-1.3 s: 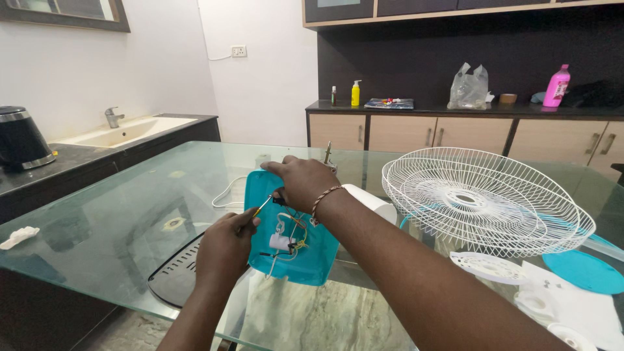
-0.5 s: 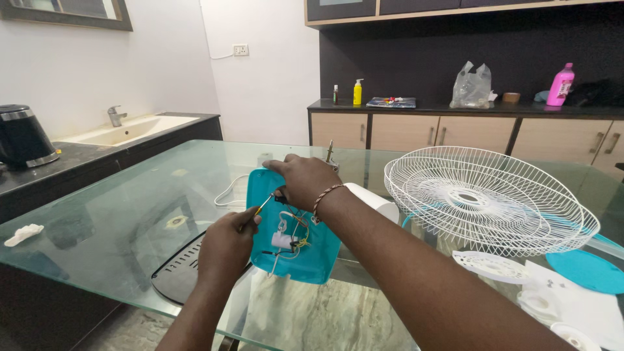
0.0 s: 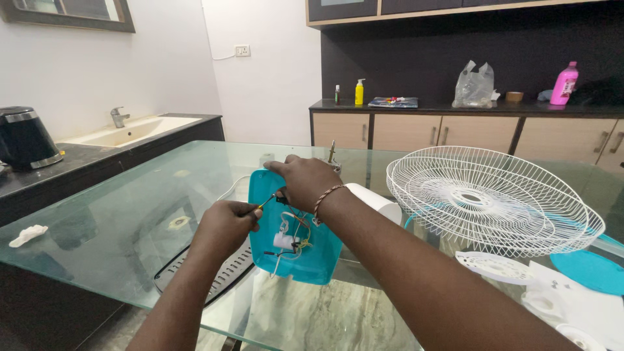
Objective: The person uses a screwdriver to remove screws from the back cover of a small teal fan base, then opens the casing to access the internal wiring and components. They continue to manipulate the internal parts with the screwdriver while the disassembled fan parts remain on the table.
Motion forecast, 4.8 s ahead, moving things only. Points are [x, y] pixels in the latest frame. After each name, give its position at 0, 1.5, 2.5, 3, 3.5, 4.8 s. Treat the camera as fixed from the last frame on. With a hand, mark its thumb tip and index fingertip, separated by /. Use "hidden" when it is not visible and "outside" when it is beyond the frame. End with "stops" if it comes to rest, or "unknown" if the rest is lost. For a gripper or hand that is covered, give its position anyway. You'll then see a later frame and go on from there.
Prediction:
left hand: [260, 212]/[258, 209] [258, 211]/[258, 225] [250, 213]/[251, 200] [259, 210]/[251, 222] [260, 208]/[263, 222] [251, 211]/[249, 208]

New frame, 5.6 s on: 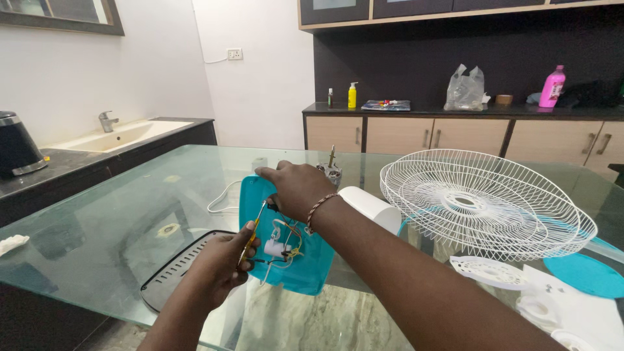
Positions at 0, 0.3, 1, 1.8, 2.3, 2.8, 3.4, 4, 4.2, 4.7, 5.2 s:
yellow-handled screwdriver: [253, 228] [253, 227] [246, 220] [246, 218] [248, 223] [250, 214] [254, 216] [251, 215] [251, 221] [252, 221] [247, 199]
teal fan base with wiring: [287, 236] [287, 237] [289, 238] [287, 237] [286, 237] [288, 237] [288, 236] [288, 237] [287, 236] [287, 238] [300, 234]
left hand: [251, 223]/[259, 248] [250, 222]/[256, 247] [252, 223]/[234, 234] [248, 220]/[239, 218] [254, 226]/[245, 222] [247, 233]/[249, 217] [250, 229]/[248, 223] [248, 213]/[250, 224] [246, 215]/[253, 229] [256, 225]/[248, 219] [256, 204]/[251, 201]

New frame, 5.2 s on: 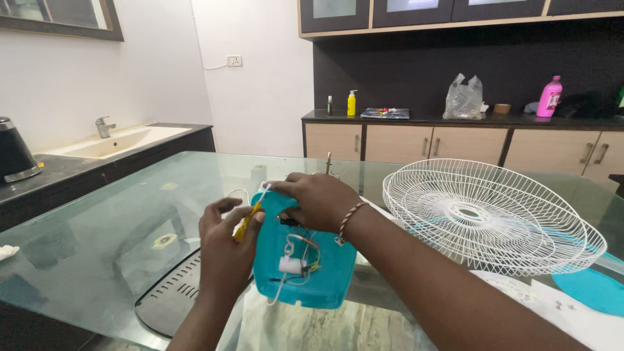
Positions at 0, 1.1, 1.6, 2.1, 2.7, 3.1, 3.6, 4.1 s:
yellow-handled screwdriver: [252, 212] [313, 212] [327, 234] [327, 234] [326, 232] [323, 238] [318, 229] [324, 227]
teal fan base with wiring: [304, 248] [336, 244] stops
left hand: [260, 217]/[255, 214] [309, 199]/[319, 208] [314, 213]/[303, 184] stops
right hand: [285, 219]/[268, 186] [307, 224]/[313, 220] [332, 251]/[329, 225] [332, 246]/[328, 226] [330, 246]/[328, 227] [329, 232]/[314, 233] [321, 234]/[311, 237] [320, 231]/[323, 242]

